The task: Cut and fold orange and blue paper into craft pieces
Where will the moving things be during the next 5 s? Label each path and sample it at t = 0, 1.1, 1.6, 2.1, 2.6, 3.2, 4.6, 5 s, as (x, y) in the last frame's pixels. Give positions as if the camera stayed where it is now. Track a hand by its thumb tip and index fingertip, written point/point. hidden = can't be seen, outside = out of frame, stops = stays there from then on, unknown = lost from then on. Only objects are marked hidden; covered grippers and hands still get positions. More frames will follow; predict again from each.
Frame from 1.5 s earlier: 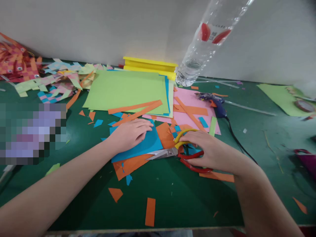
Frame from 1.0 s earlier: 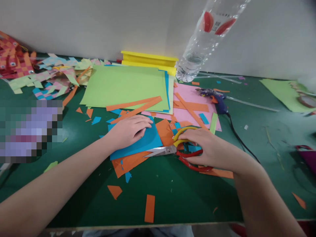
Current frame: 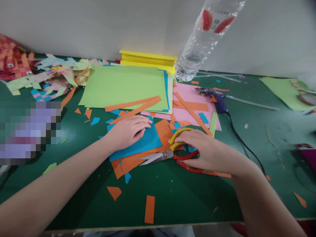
scissors with red and yellow handles: (173, 153) (177, 149) (180, 147) (180, 147) (179, 148) (178, 148) stops
right hand: (182, 161)/(174, 147) (187, 156)/(178, 145) (190, 154)/(182, 142) (191, 154)/(181, 143) (191, 155)/(181, 145) (188, 154)/(179, 144) (186, 153)/(178, 144) (185, 154)/(178, 143)

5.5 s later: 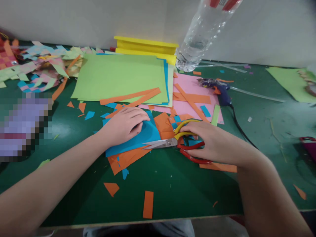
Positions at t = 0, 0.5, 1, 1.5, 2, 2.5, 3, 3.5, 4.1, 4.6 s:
scissors with red and yellow handles: (177, 142) (177, 141) (179, 139) (182, 138) (181, 137) (181, 131) (178, 125) (179, 122) (183, 120) (179, 123)
left hand: (142, 123)/(149, 121) (142, 123)/(149, 121) (143, 123)/(149, 121) (143, 123)/(149, 122) (143, 123)/(149, 121) (142, 122)/(149, 119) (142, 122)/(149, 118) (141, 121)/(149, 116) (141, 120)/(149, 112) (134, 115)/(141, 112)
right hand: (185, 148)/(178, 138) (185, 148)/(178, 138) (189, 147)/(179, 136) (190, 145)/(183, 134) (191, 145)/(183, 133) (188, 139)/(184, 125) (184, 131)/(183, 118) (185, 128)/(184, 114) (190, 127)/(188, 112) (187, 129)/(185, 116)

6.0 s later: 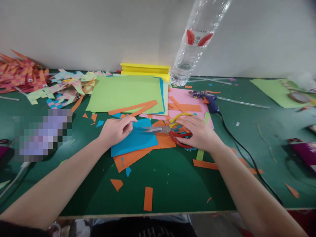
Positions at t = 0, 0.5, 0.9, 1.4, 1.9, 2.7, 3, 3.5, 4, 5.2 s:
scissors with red and yellow handles: (170, 129) (169, 128) (168, 126) (169, 123) (173, 121) (180, 113) (178, 113) stops
small blue paper sheet: (134, 138) (133, 139) (134, 137) (133, 138) (134, 137) (134, 137) (134, 135) (134, 132) (136, 130) (140, 142)
left hand: (130, 123)/(134, 122) (131, 126)/(139, 125) (124, 120)/(130, 118) (124, 120)/(129, 120) (128, 122)/(132, 120) (142, 154)/(148, 139) (141, 148)/(142, 143) (138, 142)/(137, 145) (135, 129)/(128, 135) (142, 162)/(150, 142)
right hand: (176, 135)/(174, 124) (176, 136)/(172, 125) (174, 135)/(171, 124) (174, 131)/(173, 119) (177, 129)/(177, 118) (182, 123)/(186, 112) (181, 122)/(186, 112) (182, 121)/(184, 113) stops

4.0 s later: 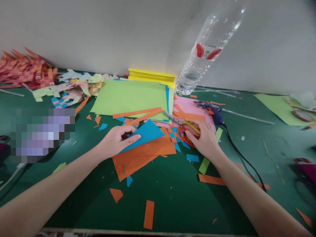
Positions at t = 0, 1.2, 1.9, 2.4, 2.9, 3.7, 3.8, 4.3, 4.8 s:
small blue paper sheet: (140, 136) (143, 149) (141, 139) stops
left hand: (140, 136)/(131, 141) (144, 171)/(153, 150) (140, 142)/(142, 129) (136, 134)/(136, 125) (137, 137)/(142, 132) stops

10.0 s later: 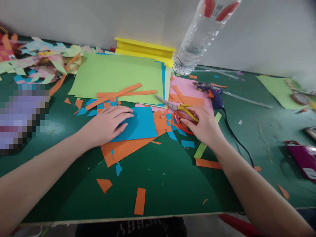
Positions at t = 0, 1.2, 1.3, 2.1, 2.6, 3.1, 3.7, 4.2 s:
left hand: (128, 125)/(133, 118) (128, 124)/(133, 115) (128, 123)/(133, 114) (128, 124)/(134, 116) (128, 125)/(133, 114) (127, 124)/(133, 112) (127, 123)/(133, 111) (117, 114)/(130, 109)
right hand: (182, 119)/(182, 109) (183, 120)/(186, 109) (183, 120)/(185, 109) (183, 119)/(185, 109) (180, 122)/(187, 111) (181, 122)/(189, 109) (180, 121)/(186, 108) (181, 121)/(186, 108)

